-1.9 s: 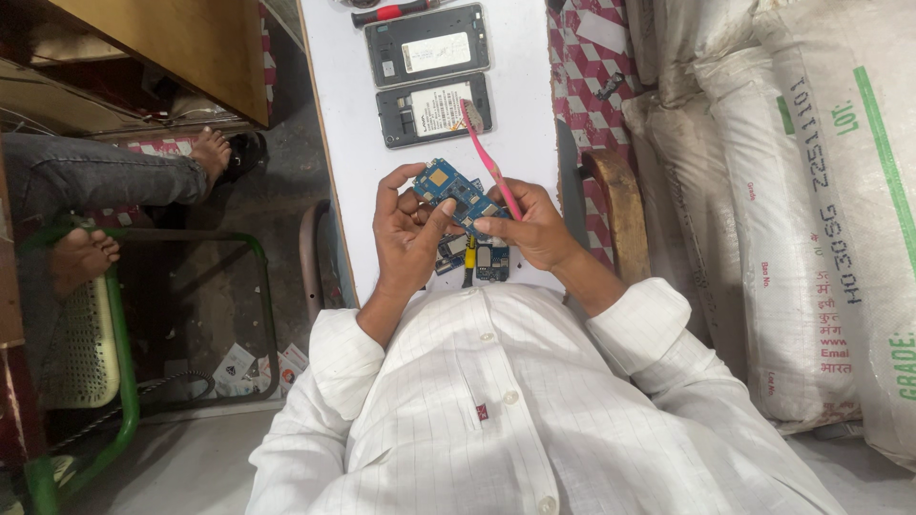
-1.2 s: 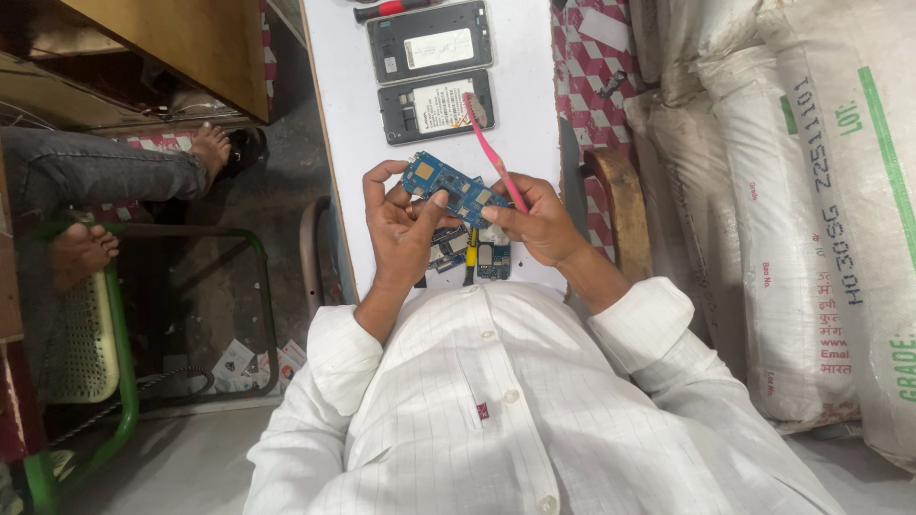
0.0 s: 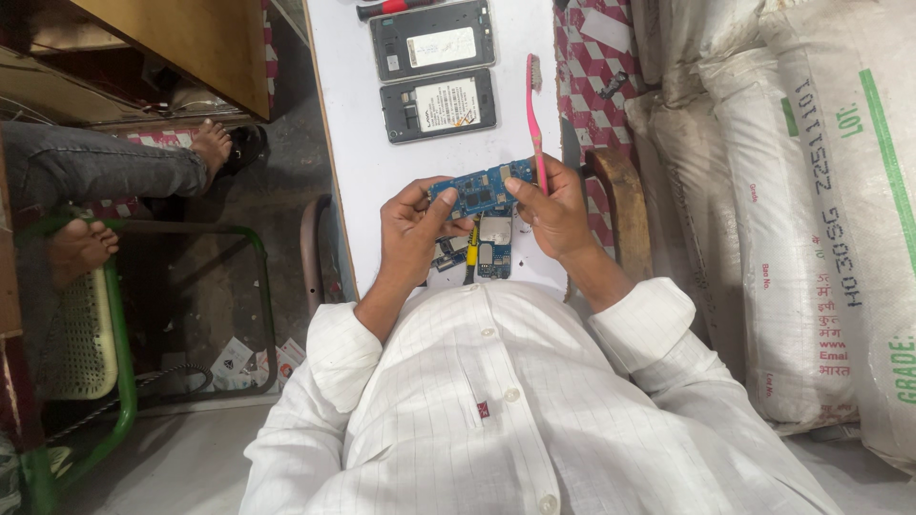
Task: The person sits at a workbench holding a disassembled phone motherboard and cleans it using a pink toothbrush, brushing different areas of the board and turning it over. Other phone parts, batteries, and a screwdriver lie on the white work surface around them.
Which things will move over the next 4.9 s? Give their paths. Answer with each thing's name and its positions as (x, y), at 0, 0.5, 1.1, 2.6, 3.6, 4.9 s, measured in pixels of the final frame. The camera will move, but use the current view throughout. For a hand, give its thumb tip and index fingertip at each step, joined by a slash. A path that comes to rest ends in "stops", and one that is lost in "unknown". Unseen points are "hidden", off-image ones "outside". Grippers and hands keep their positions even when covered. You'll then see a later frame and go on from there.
blue phone motherboard: (482, 190) (490, 193) (477, 187) (441, 161) (472, 187) (464, 189)
pink toothbrush: (535, 133) (542, 133) (526, 140) (566, 110) (539, 136) (511, 149)
left hand: (452, 192)/(458, 181) (469, 207)/(465, 198) (459, 200)/(453, 189) (426, 180)/(420, 170) (451, 198)/(445, 169) (456, 211)/(433, 165)
right hand: (510, 179)/(509, 163) (510, 177)/(519, 174) (498, 193)/(498, 172) (547, 156)/(526, 160) (511, 184)/(512, 161) (489, 209)/(487, 166)

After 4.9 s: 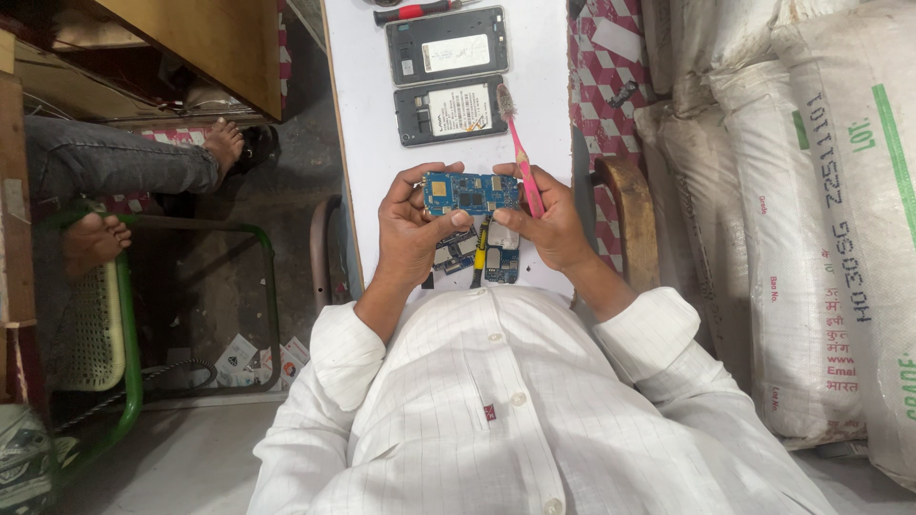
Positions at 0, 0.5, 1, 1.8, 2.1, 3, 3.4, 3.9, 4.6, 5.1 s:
pink toothbrush: (521, 154) (521, 157) (524, 156) (521, 162) (520, 162) (514, 164) (516, 164) (511, 171) stops
right hand: (497, 213)/(497, 171) (494, 222)/(494, 174) (496, 220)/(498, 175) (490, 224)/(497, 185) (489, 223)/(496, 186) (491, 230)/(491, 180) (496, 218)/(497, 177) (492, 227)/(493, 186) stops

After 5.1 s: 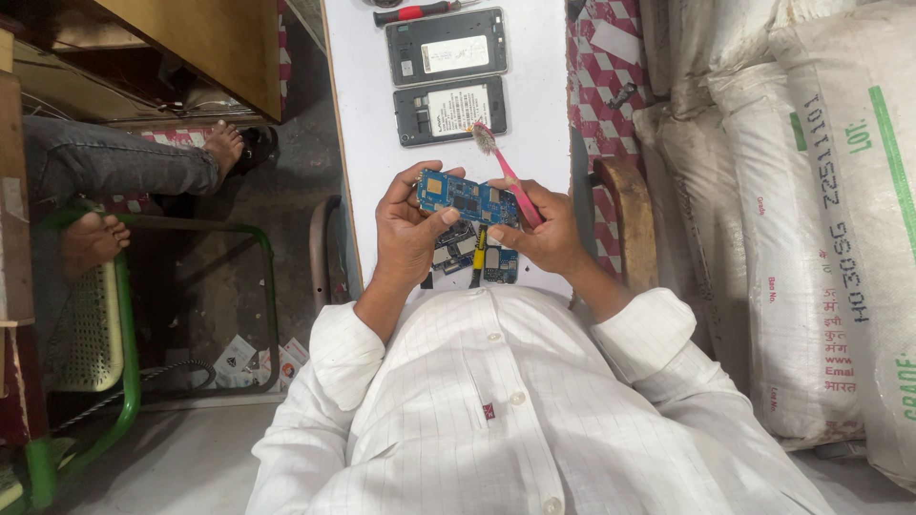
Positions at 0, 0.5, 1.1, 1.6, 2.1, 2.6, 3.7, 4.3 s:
blue phone motherboard: (469, 199) (472, 196) (475, 177) (474, 190) (479, 211) (483, 206) (495, 203) (501, 220)
pink toothbrush: (508, 175) (517, 172) (533, 168) (531, 165) (516, 171) (522, 161) stops
left hand: (458, 210)/(440, 164) (457, 207)/(439, 156) (432, 179)/(429, 148) (443, 185)/(438, 157) (466, 200)/(464, 179) (474, 215)/(465, 181) (471, 196)/(474, 181) (488, 235)/(483, 167)
right hand: (490, 231)/(493, 186) (491, 228)/(498, 189) (487, 227)/(512, 178) (508, 203)/(505, 192) (491, 216)/(492, 206) (491, 210)/(499, 190) (512, 198)/(514, 198) (514, 205)/(514, 204)

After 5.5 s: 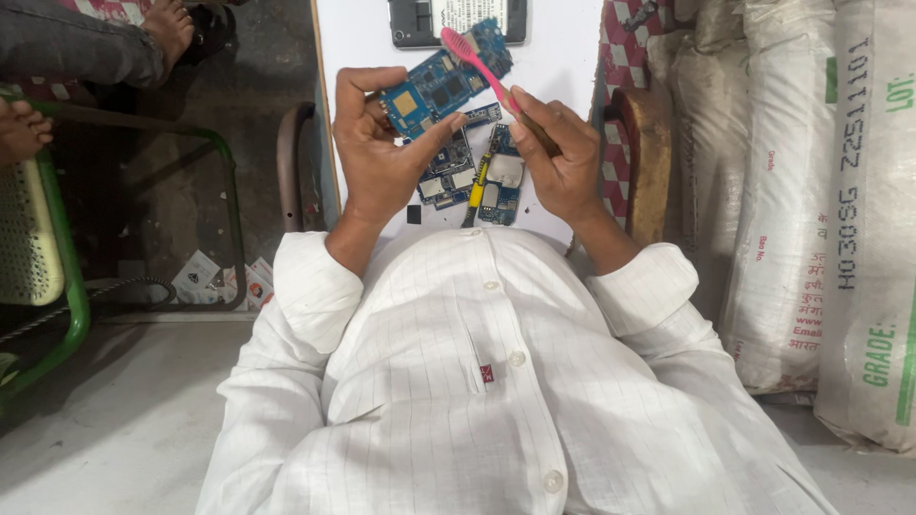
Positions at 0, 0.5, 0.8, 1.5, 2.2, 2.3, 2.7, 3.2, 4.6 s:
blue phone motherboard: (445, 82) (446, 79) (450, 79) (437, 72) (380, 44) (374, 44) (398, 69) (433, 91) (425, 127)
pink toothbrush: (504, 94) (490, 107) (475, 133) (480, 119) (506, 99) (514, 92) (508, 92) (542, 78) (482, 107)
left hand: (450, 114)/(400, 77) (450, 118)/(418, 53) (446, 124)/(426, 56) (439, 118)/(409, 52) (388, 93)/(334, 30) (384, 87)/(329, 25) (412, 114)/(366, 50) (422, 132)/(401, 61) (388, 89)/(444, 106)
right hand: (514, 126)/(518, 89) (505, 136)/(501, 100) (493, 157)/(484, 122) (495, 147)/(495, 109) (511, 129)/(519, 90) (518, 124)/(526, 86) (514, 126)/(524, 90) (544, 114)/(549, 75) (502, 137)/(495, 110)

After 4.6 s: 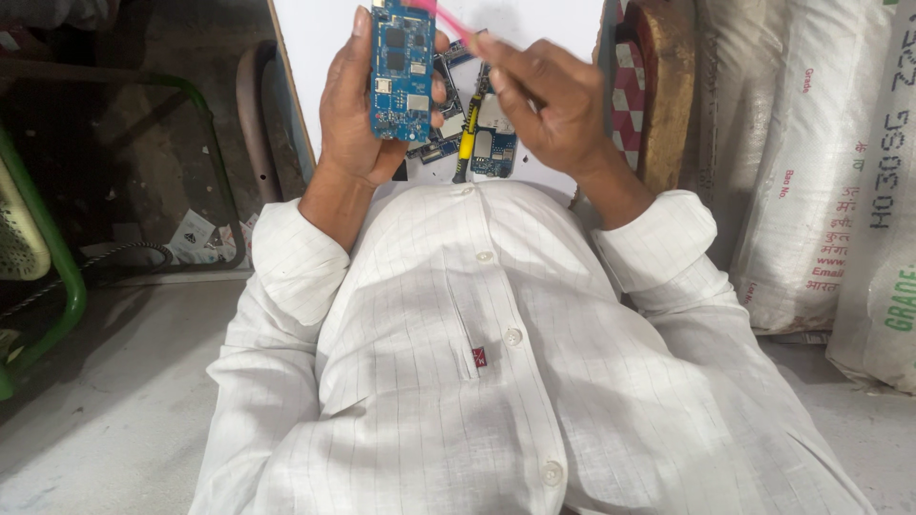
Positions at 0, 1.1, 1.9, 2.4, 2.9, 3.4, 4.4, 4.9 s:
blue phone motherboard: (402, 66) (353, 40) (394, 59) (379, 39) (445, 35) (468, 33) (461, 33) (467, 43)
pink toothbrush: (468, 37) (427, 107) (463, 39) (481, 44) (520, 65) (557, 85) (553, 87) (518, 63)
left hand: (354, 20)/(423, 38) (295, 17)/(350, 12) (338, 22)/(407, 18) (309, 14)/outside (405, 67)/outside (408, 50)/outside (391, 37)/(385, 2) (410, 52)/(398, 6)
right hand: (494, 73)/(483, 40) (465, 130)/(443, 104) (489, 75)/(482, 40) (507, 85)/(497, 54) (527, 59)/(512, 28) (548, 31)/(532, 21) (547, 36)/(529, 31) (555, 27)/(539, 23)

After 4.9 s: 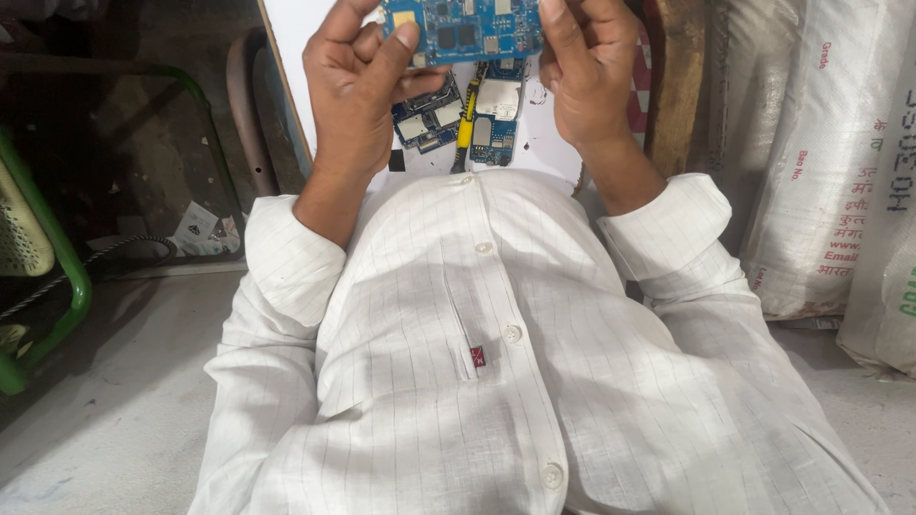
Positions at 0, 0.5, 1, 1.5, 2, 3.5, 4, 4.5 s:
blue phone motherboard: (464, 24) (385, 11) (381, 11) (352, 4) outside (363, 7) (396, 8) (349, 9)
pink toothbrush: (517, 44) (475, 16) (442, 30) (502, 6) (500, 3) (447, 37) (462, 22) (459, 30)
left hand: (404, 35)/outside (359, 12)/outside (353, 13)/outside (325, 11)/outside (335, 15)/outside (343, 13)/outside (382, 32)/outside (312, 1)/outside
right hand: (556, 4)/(539, 1) (486, 54)/(478, 9) (472, 67)/(462, 31) (512, 30)/outside (511, 33)/outside (480, 71)/(468, 38) (490, 53)/(481, 19) (491, 61)/(479, 26)

